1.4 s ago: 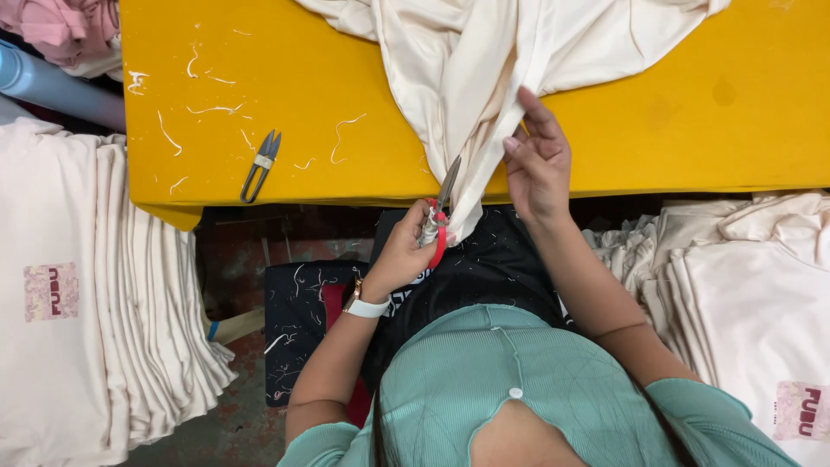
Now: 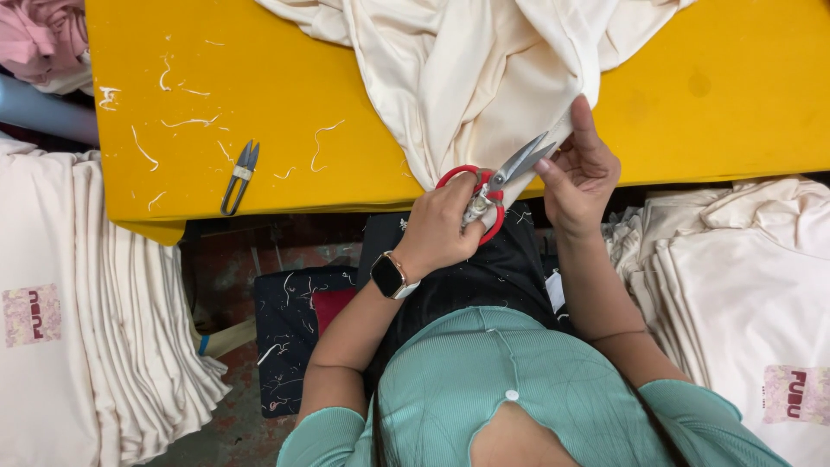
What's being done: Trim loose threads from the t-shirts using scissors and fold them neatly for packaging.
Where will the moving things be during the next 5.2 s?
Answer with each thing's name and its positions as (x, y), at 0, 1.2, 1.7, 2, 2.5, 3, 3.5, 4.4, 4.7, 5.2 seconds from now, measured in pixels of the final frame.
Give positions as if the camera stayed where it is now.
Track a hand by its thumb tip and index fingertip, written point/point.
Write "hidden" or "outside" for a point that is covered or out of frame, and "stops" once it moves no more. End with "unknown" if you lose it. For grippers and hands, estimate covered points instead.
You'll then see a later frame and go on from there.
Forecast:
red-handled scissors: (493, 185) (499, 178) (500, 174) (504, 168) (505, 170) (503, 174) (508, 168) stops
left hand: (477, 217)/(484, 182) (482, 211)/(489, 175) (479, 207)/(489, 172) (500, 196)/(496, 173) (487, 209)/(494, 166) (484, 212)/(494, 174) (486, 208)/(499, 168) stops
right hand: (537, 161)/(584, 110) (546, 146)/(589, 104) (550, 138)/(581, 102) (542, 143)/(579, 91) (546, 144)/(585, 100) (555, 139)/(587, 103) (553, 142)/(584, 105) (550, 141)/(587, 96) (547, 144)/(582, 100) (545, 146)/(586, 99)

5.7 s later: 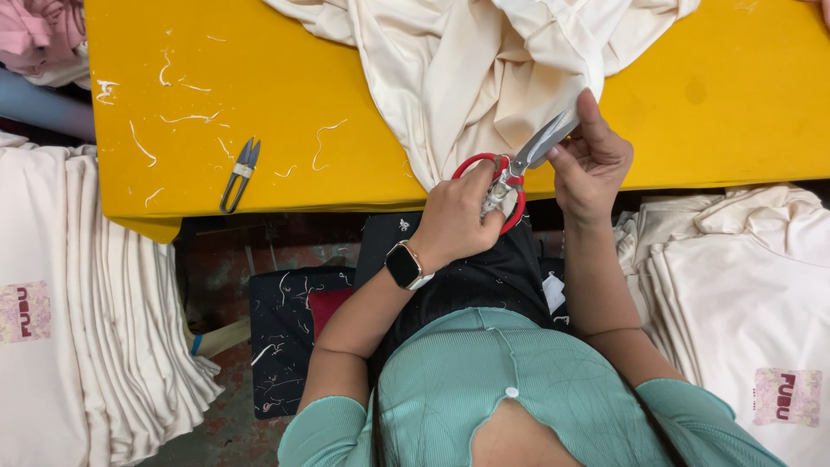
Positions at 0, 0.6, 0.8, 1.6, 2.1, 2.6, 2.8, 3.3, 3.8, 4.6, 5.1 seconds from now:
red-handled scissors: (512, 169) (512, 169) (515, 169) (512, 165) (511, 168) (485, 128) (474, 153) (461, 163) (488, 188) (261, 136) (275, 141)
cream FUBU t-shirt: (477, 62) (476, 61) (475, 60) (476, 60) (476, 61) (467, 65) (468, 67) (468, 68) (499, 78) (491, 105) (487, 113)
left hand: (491, 209)/(500, 168) (492, 210)/(501, 169) (494, 209)/(503, 166) (489, 207)/(500, 166) (489, 208)/(498, 165) (509, 166)/(495, 128) (497, 190)/(482, 157) (486, 194)/(476, 175) (472, 205)/(474, 188) (260, 167)/(245, 142) (339, 195)/(331, 215)
right hand: (549, 149)/(588, 104) (550, 147)/(591, 104) (548, 149)/(590, 104) (544, 143)/(583, 98) (546, 144)/(585, 100) (526, 162)/(549, 117) (545, 141)/(553, 82) (537, 149)/(586, 62) (700, 115)/(727, 52) (726, 122)/(727, 72) (707, 122)/(722, 85)

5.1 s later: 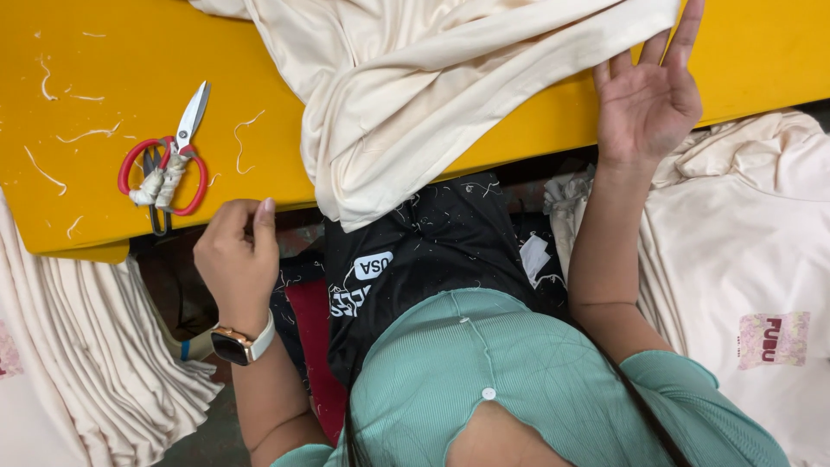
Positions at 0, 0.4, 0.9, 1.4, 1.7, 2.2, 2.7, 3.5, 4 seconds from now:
red-handled scissors: (175, 153) (175, 145) (276, 169) (433, 168) (423, 178) (437, 217) (475, 187) (504, 175) (498, 172)
cream FUBU t-shirt: (428, 75) (417, 81) (422, 86) (429, 78) (432, 74) (424, 44) (416, 49) (412, 59) (407, 62)
left hand: (266, 201)/(263, 223) (188, 181)/(158, 154) (290, 195)/(276, 177) (416, 182)/(419, 164) (437, 198)/(411, 173) (431, 226)/(430, 210) (464, 216)/(466, 180) (481, 211)/(493, 174) (477, 210)/(491, 178)
right hand: (677, 57)/(697, 4) (592, 103)/(593, 88) (506, 98)/(528, 84) (529, 98)/(559, 95) (543, 142)/(554, 134) (575, 105)/(589, 81) (572, 129)/(582, 112) (555, 150)/(601, 107) (552, 144)/(597, 96)

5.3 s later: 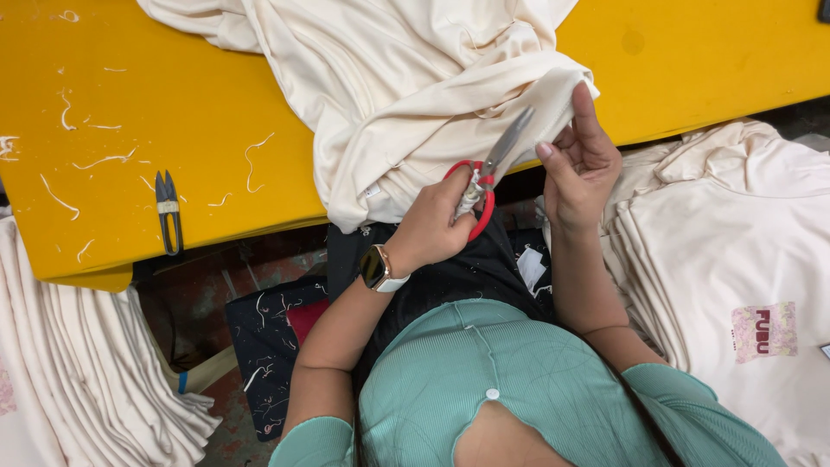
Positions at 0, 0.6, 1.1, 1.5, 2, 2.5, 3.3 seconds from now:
red-handled scissors: (484, 178) (454, 166) (448, 156) (452, 172) (183, 135) (170, 142) (170, 142)
cream FUBU t-shirt: (411, 80) (414, 80) (415, 75) (415, 72) (424, 88) (420, 78) (391, 129)
left hand: (464, 211)/(475, 198) (445, 204)/(453, 183) (458, 184)/(440, 158) (445, 209)/(442, 177) (193, 161)/(170, 143) (355, 196)/(330, 190) (179, 249)/(152, 221)
right hand: (539, 145)/(582, 93) (537, 116)/(558, 77) (505, 120)/(512, 95) (497, 133)/(520, 92) (470, 259)/(452, 243) (569, 100)/(585, 106) (566, 185)/(571, 125)

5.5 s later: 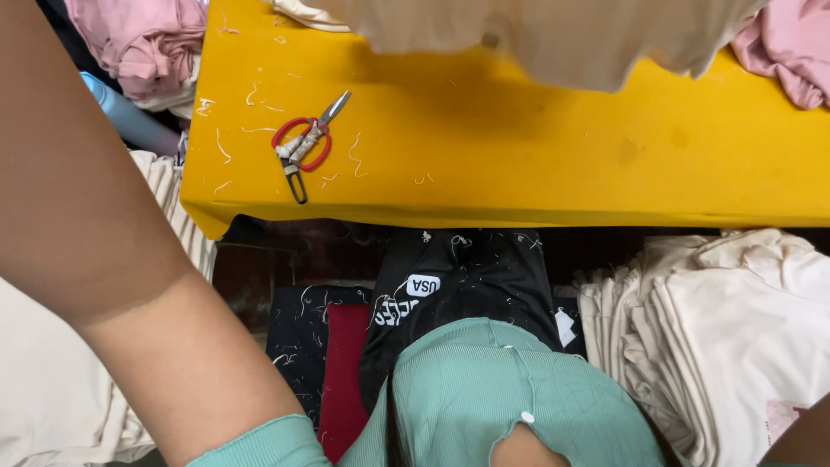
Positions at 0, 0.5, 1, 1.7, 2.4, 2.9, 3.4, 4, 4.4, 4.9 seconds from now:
cream FUBU t-shirt: hidden hidden hidden (500, 134) (507, 159) (504, 132) (505, 96) (494, 94) (495, 93) (501, 99)

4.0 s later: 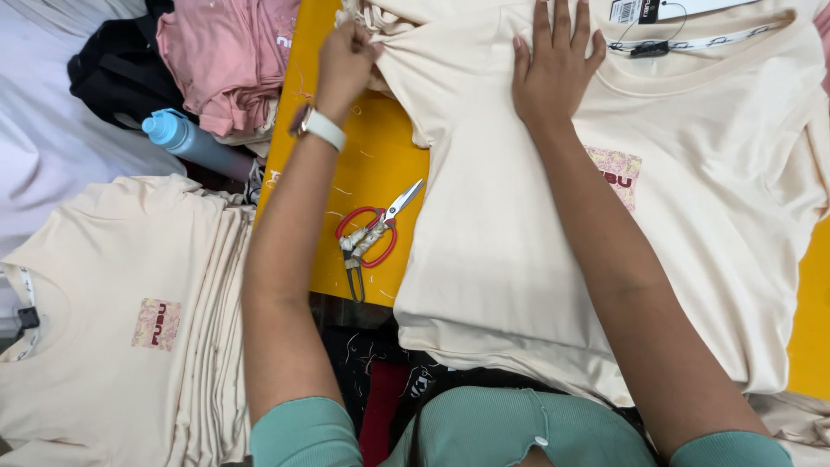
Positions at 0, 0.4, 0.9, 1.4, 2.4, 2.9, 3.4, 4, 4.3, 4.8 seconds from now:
cream FUBU t-shirt: (597, 201) (597, 200) (604, 204) (579, 218) (610, 202) (613, 199) (616, 195) (621, 184) (626, 193) (603, 220)
left hand: (376, 46)/(368, 46) (370, 66)/(370, 79) (399, 123)/(397, 116) (398, 103)/(399, 79) (739, 39)/outside unknown
right hand: (520, 34)/outside (520, 35)/(542, 7) (521, 34)/(543, 3) (569, 50)/(562, 26) outside outside outside outside outside (526, 399)/(510, 386)

